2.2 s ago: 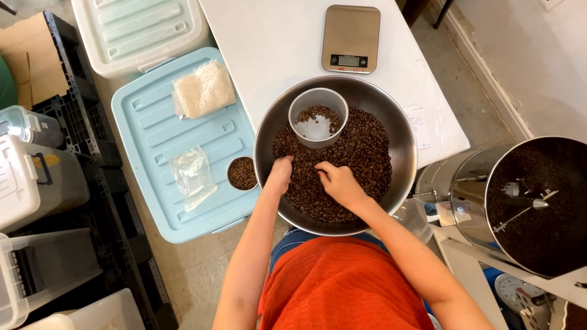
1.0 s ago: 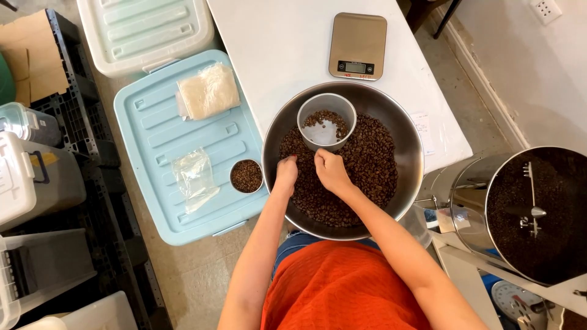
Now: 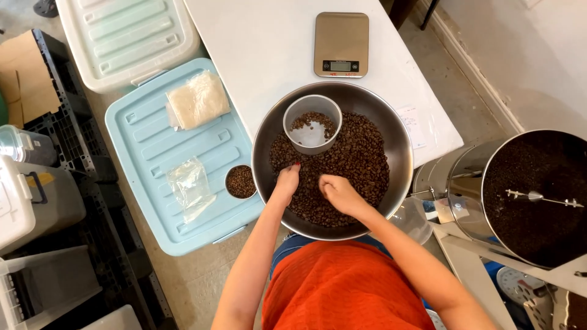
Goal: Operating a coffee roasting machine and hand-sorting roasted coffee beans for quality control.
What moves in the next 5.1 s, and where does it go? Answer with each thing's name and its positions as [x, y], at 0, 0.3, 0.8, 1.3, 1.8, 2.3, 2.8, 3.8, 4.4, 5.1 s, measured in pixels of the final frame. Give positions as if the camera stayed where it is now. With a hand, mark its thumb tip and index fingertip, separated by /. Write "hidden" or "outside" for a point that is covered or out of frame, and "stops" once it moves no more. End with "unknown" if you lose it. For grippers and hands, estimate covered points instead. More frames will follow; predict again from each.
right hand: [329, 185]/[324, 192] [361, 144]/[352, 144] [349, 136]/[345, 131] [361, 138]/[354, 146] [339, 171]/[330, 167] [334, 171]/[329, 169] [349, 165]/[344, 171] [355, 177]/[353, 178] [346, 175]/[339, 173] [333, 180]/[336, 178]

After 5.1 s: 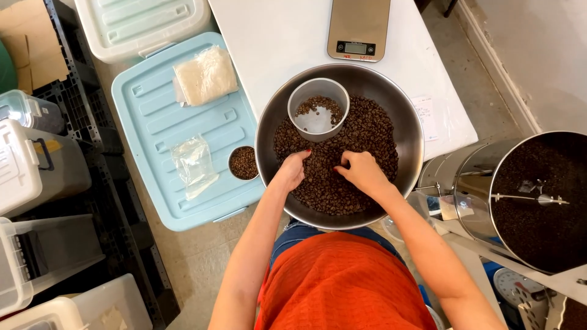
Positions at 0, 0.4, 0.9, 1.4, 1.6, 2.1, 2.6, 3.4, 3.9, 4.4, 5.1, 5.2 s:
left hand: [313, 150]/[305, 152] [309, 151]/[307, 150] [307, 153]/[307, 150] [306, 154]/[307, 150] [305, 155]/[305, 152] [304, 156]/[311, 153] [331, 149]/[319, 158] [343, 151]/[329, 157] [333, 154]/[325, 156] [331, 152]/[324, 154] [328, 152]/[323, 155] [326, 152]/[320, 155]
right hand: [338, 167]/[341, 165] [328, 151]/[321, 149] [319, 150]/[314, 148] [319, 153]/[319, 156] [331, 152]/[328, 156] [341, 110]/[331, 105] [355, 159]/[347, 147] [341, 169]/[336, 165] [357, 151]/[345, 149] [342, 149]/[339, 149] [335, 150]/[332, 149] [336, 147]/[336, 148]

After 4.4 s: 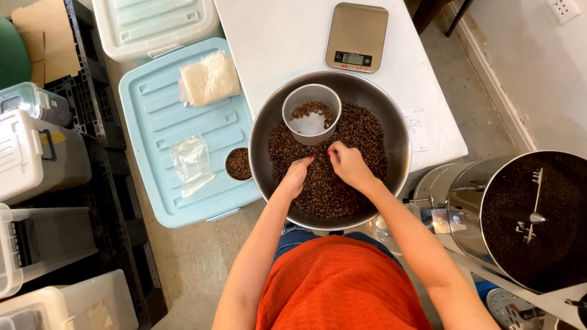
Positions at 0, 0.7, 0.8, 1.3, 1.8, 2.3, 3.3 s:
right hand: [332, 153]/[329, 153] [325, 153]/[323, 153] [326, 150]/[326, 151] [354, 169]/[346, 178] [328, 178]/[322, 176] [331, 173]/[322, 175] [324, 166]/[317, 161]

